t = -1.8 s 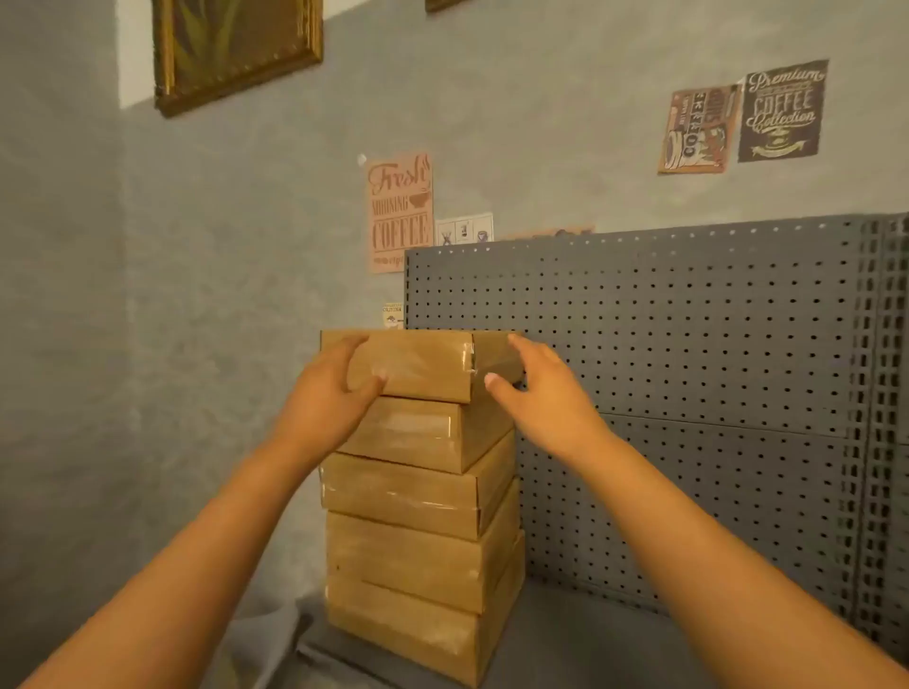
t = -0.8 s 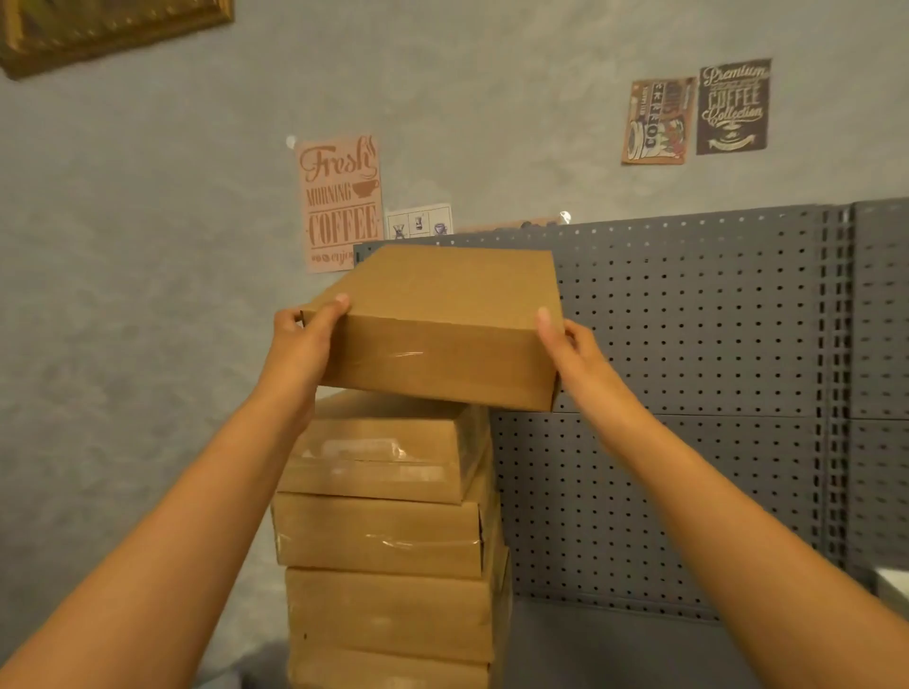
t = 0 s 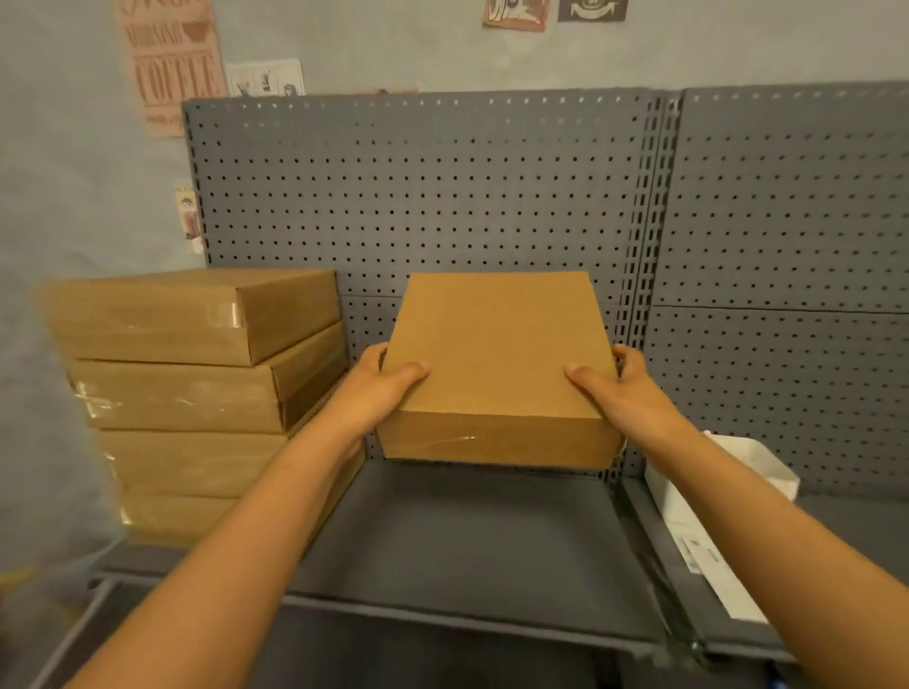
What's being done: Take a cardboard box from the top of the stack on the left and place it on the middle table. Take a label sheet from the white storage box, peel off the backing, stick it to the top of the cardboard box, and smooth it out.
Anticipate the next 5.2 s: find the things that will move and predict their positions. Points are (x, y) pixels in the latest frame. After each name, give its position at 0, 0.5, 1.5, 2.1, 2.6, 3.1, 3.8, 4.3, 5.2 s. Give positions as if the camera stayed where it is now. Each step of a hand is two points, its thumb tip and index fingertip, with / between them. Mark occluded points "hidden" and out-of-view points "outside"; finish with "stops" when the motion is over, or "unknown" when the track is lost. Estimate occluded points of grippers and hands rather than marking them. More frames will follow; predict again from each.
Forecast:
brown cardboard box: (497, 367) (498, 506) (509, 524) (489, 517) stops
white printed shipping label: hidden (832, 582) (832, 582) (843, 580) (858, 592) (867, 532) (831, 474) (814, 468) (818, 479)
white label backing strip: (724, 568) (724, 568) (724, 568) (842, 574) (823, 571) (863, 560) (835, 528) (809, 532) (799, 539)
left hand: (426, 352)/(397, 340) (443, 480)/(413, 479) (488, 470)/(468, 438) (749, 564)/(735, 543) (734, 588)/(719, 560) (756, 511)/(755, 513) (743, 496)/(743, 492) (743, 497)/(748, 492) (743, 498)/(755, 495)
right hand: (571, 358)/(608, 341) (558, 490)/(585, 479) (627, 492)/(637, 487) (828, 580)/(832, 562) (814, 588)/(825, 579) (830, 495)/(824, 494) (779, 485)/(785, 443) (744, 496)/(750, 494) (774, 492)/(768, 498)

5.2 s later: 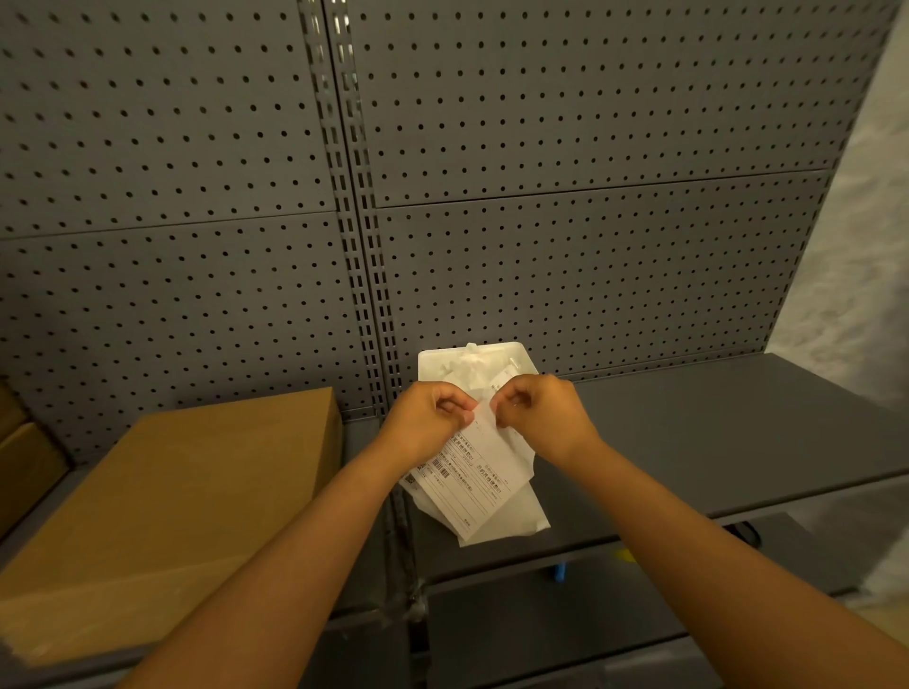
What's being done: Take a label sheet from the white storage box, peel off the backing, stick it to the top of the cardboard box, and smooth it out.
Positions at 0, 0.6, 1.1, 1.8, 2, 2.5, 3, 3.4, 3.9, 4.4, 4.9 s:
white printed shipping label: (500, 393) (537, 396) (542, 406) (559, 399) (569, 396) (626, 386) (539, 375) (516, 357) (421, 381) (143, 408) (26, 426)
white label backing strip: (473, 469) (487, 452) (513, 472) (470, 460) (464, 461) (458, 475) stops
left hand: (472, 416)/(480, 411) (424, 425)/(434, 427) (495, 410)/(491, 409) (441, 431)/(440, 427) (433, 435)/(431, 432) (437, 426)/(422, 414) (524, 359)/(531, 361) (481, 373)/(488, 369) (374, 384)/(385, 384) (183, 402)/(182, 397) (95, 410)/(103, 406)
right hand: (501, 403)/(494, 410) (581, 386)/(569, 395) (565, 383)/(559, 392) (608, 383)/(600, 387) (624, 382)/(612, 385) (648, 368)/(634, 369) (549, 362)/(543, 367) (496, 392)/(489, 377) (471, 366)/(474, 381) (282, 383)/(282, 396) (207, 396)/(209, 408)

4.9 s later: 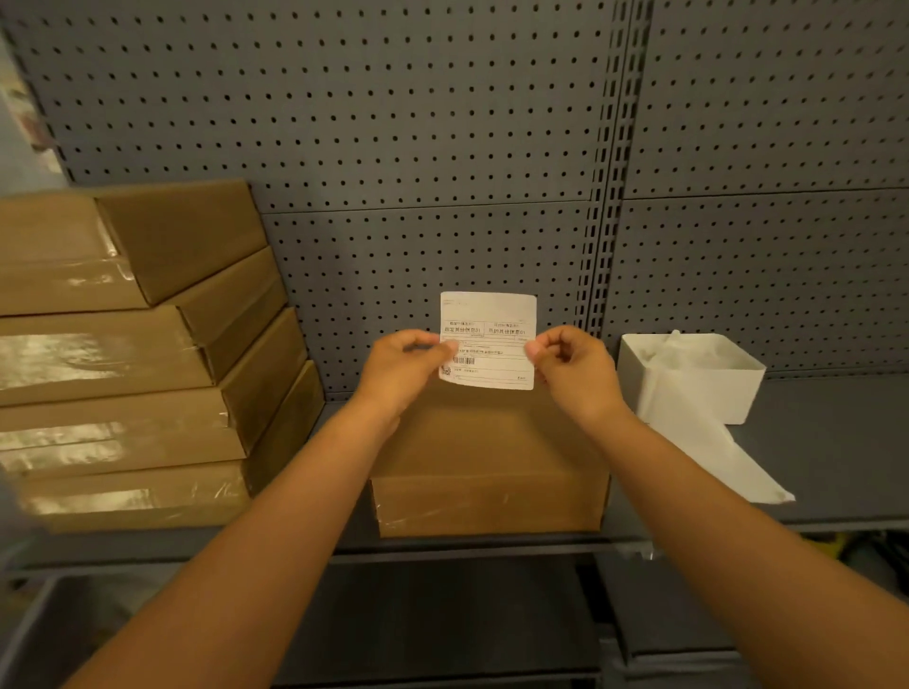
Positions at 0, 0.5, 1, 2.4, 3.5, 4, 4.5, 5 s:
white printed shipping label: (487, 340) (483, 340) (478, 359) (480, 400) stops
left hand: (457, 343)/(450, 342) (445, 340)/(442, 341) (441, 355)/(440, 357) (445, 395)/(432, 404) (457, 405)/(471, 402) (453, 417)/(460, 414) (464, 442)/(470, 412) (474, 410)/(477, 389)
right hand: (530, 342)/(533, 352) (522, 341)/(524, 350) (516, 355)/(517, 367) (514, 393)/(522, 401) (496, 405)/(478, 407) (507, 415)/(499, 406) (487, 436)/(483, 407) (488, 416)/(481, 392)

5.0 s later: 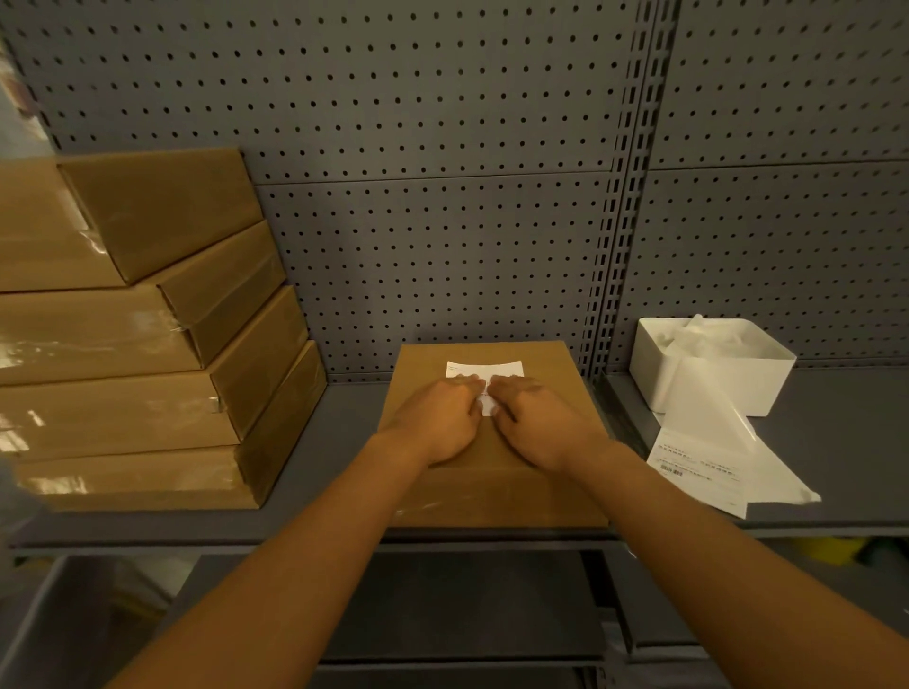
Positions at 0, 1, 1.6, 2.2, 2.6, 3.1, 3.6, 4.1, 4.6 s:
left hand: (478, 398)/(483, 375) (488, 398)/(473, 360) (478, 382)/(478, 355) (461, 391)/(461, 365) (467, 404)/(467, 378) (458, 421)/(455, 391) (481, 402)/(475, 370) (489, 392)/(489, 357) (454, 377)/(425, 343)
right hand: (493, 404)/(487, 378) (493, 384)/(496, 351) (496, 382)/(490, 362) (517, 391)/(511, 367) (517, 398)/(509, 378) (526, 411)/(517, 408) (496, 401)/(499, 371) (487, 388)/(491, 356) (528, 385)/(555, 346)

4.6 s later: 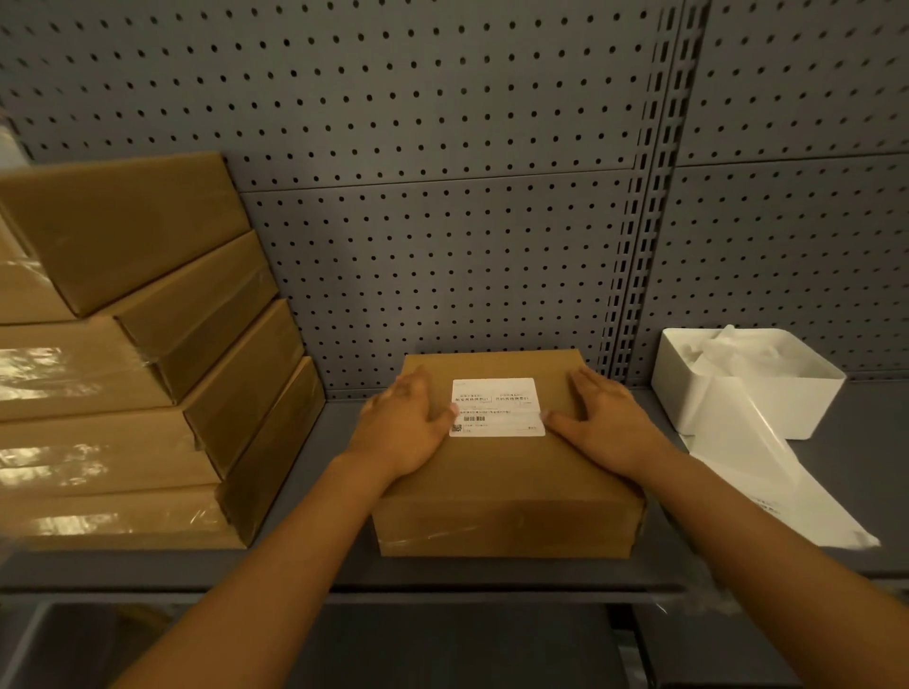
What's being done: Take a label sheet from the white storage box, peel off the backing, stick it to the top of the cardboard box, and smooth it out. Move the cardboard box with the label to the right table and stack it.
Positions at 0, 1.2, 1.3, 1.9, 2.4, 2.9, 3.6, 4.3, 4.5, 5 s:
brown cardboard box: (501, 455) (522, 312) (532, 308) (702, 280) (816, 270) (889, 317) outside (880, 416) (896, 415) outside
white printed shipping label: (497, 408) (524, 305) (536, 303) (866, 281) outside outside outside outside outside outside
left hand: (459, 402)/(427, 363) (418, 317)/(372, 271) (426, 314)/(374, 265) (747, 300)/(632, 237) outside/(845, 225) outside outside outside outside outside
right hand: (541, 411)/(571, 364) (643, 331)/(676, 278) (664, 332)/(709, 278) outside outside outside outside outside outside outside

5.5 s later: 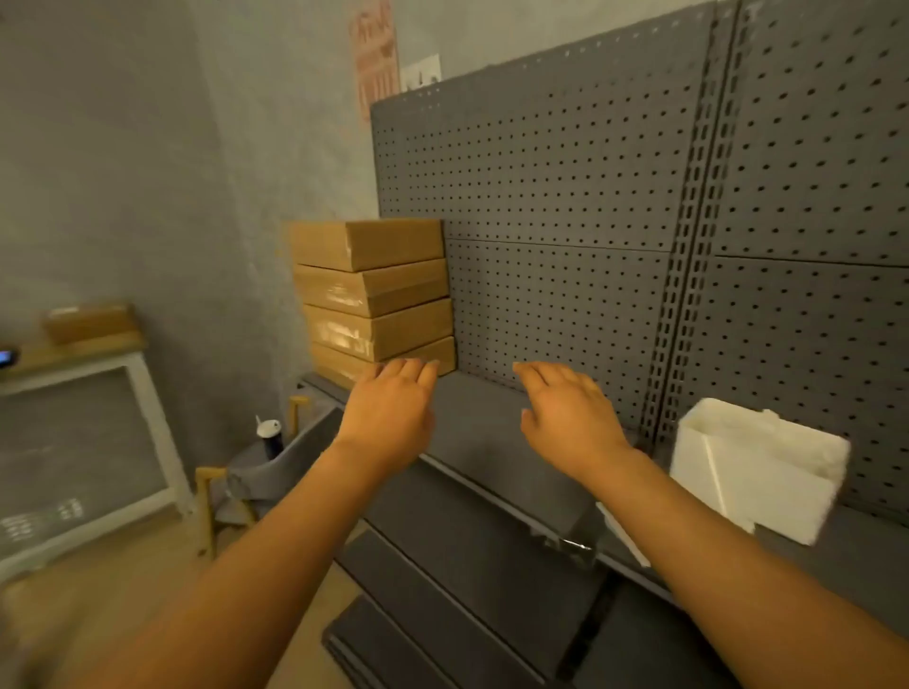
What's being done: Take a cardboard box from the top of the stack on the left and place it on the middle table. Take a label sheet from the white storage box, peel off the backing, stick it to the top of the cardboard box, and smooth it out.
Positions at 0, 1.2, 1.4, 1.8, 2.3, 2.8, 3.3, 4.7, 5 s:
brown cardboard box: (365, 243) (343, 242) (341, 243) (333, 235) (376, 203) (464, 247) (509, 374) (511, 408) (511, 408)
white label backing strip: (696, 490) (696, 490) (696, 490) (696, 490) (696, 490) (696, 490) (696, 490) (696, 490) (671, 509)
left hand: (426, 396)/(436, 352) (287, 219)/(272, 218) (295, 214)/(292, 228) (296, 213)/(307, 224) (347, 201)/(355, 198) (432, 244)/(430, 232) (482, 351)/(478, 344) (629, 424)/(647, 409) (661, 474)/(667, 470)
right hand: (526, 400)/(515, 352) (366, 213)/(396, 218) (351, 210)/(395, 221) (368, 216)/(379, 224) (403, 196)/(460, 192) (514, 246)/(563, 235) (561, 373)/(604, 372) (705, 486)/(749, 491) (698, 517)/(718, 534)

